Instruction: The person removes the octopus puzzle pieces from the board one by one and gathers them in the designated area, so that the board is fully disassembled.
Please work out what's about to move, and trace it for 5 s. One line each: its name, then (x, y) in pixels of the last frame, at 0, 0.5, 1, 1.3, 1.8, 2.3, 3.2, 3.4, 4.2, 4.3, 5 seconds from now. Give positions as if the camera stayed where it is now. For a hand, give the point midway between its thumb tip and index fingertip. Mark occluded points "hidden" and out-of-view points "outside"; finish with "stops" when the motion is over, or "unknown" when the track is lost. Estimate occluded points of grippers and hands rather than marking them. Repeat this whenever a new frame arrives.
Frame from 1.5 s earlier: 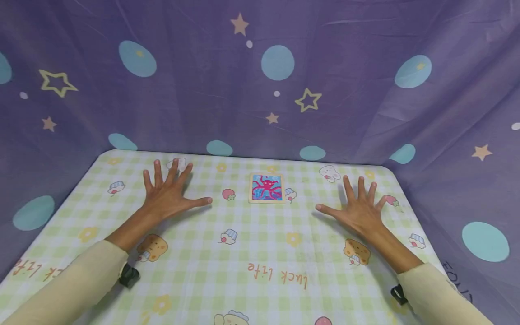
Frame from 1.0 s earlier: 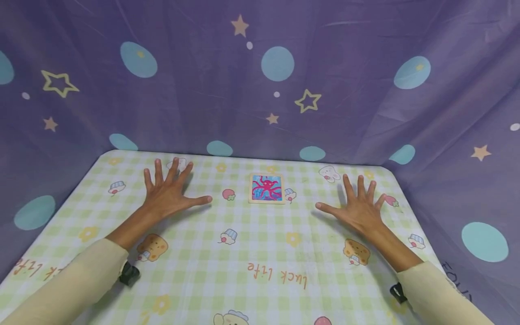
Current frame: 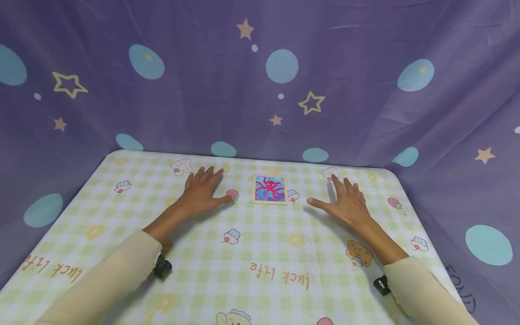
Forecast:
blue corner puzzle piece with pink tentacle: (261, 181) (261, 181) (261, 181) (261, 181) (261, 181) (261, 181) (260, 180) (261, 180) (262, 178) (263, 177) (277, 175)
left hand: (222, 183) (236, 201) (243, 211) stops

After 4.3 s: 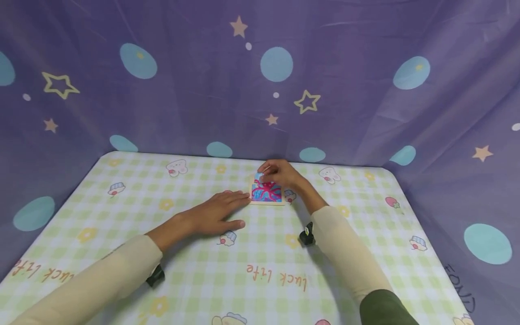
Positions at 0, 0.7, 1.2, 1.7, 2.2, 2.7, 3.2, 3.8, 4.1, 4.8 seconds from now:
blue corner puzzle piece with pink tentacle: (259, 178) (274, 175) (288, 180) (295, 181) stops
left hand: (241, 211) (241, 196) (241, 186) stops
right hand: (254, 176) (268, 173) (282, 176) (290, 178) (291, 181) (291, 181) (289, 179) (271, 179) (263, 180) (260, 184)

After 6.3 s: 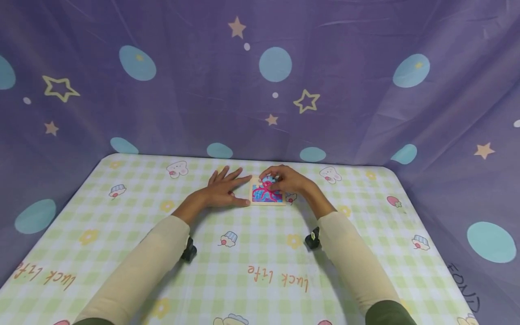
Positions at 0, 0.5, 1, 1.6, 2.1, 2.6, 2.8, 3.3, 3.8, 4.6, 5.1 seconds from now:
blue and pink edge puzzle piece: (268, 180) (268, 178) (269, 179) (279, 179) (300, 177) (309, 182) stops
right hand: (259, 183) (263, 178) (264, 179) (277, 177) (297, 177) (305, 180) (305, 181) (305, 181) (303, 176) (275, 185) (267, 188)

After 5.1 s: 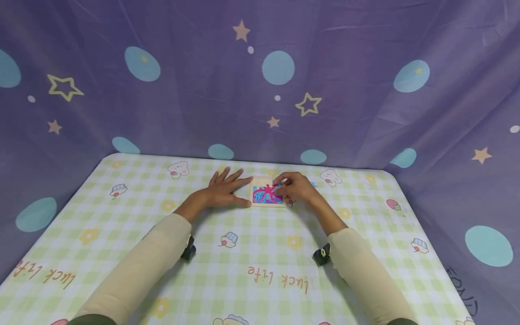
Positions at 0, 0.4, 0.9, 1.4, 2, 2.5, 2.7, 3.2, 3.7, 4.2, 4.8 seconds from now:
blue and pink corner puzzle piece: (278, 183) (278, 184) (279, 182) (280, 182) (279, 180) (289, 180) (296, 181) (314, 181) (325, 189) (324, 188) hidden
right hand: (268, 189) (267, 190) (267, 190) (269, 187) (275, 181) (286, 177) (292, 176) (312, 177) (321, 182) (320, 184) (302, 182)

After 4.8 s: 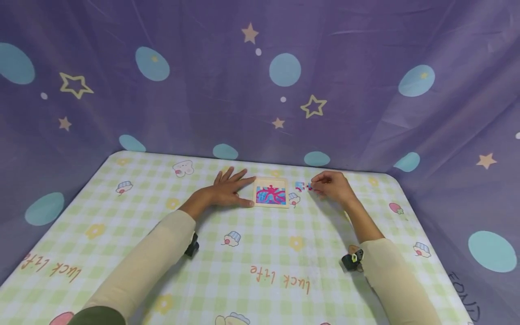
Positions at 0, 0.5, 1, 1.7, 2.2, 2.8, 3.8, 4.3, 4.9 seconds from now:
edge puzzle piece with pink tentacles: (262, 191) (262, 191) (262, 191) (262, 191) (262, 189) (263, 188) (269, 187) (283, 188) (300, 194)
right hand: (305, 183) (283, 188) (270, 188) (262, 191) (262, 192) (261, 189) (269, 185) (282, 185) (298, 190)

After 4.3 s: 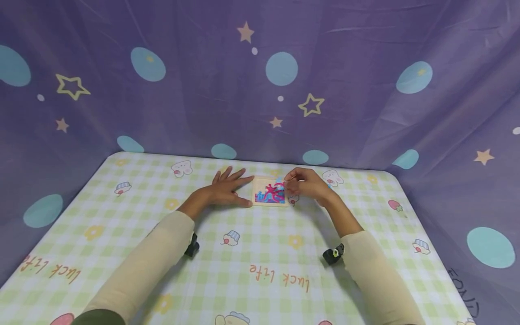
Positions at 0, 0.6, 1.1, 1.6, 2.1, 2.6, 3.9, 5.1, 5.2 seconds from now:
edge puzzle piece with pink tentacles: (281, 187) (299, 193) (300, 194) (300, 195) hidden hidden hidden hidden hidden
right hand: (280, 184) (297, 189) (297, 194) (295, 192) (279, 190) (267, 192) (267, 193) (271, 186) (272, 185)

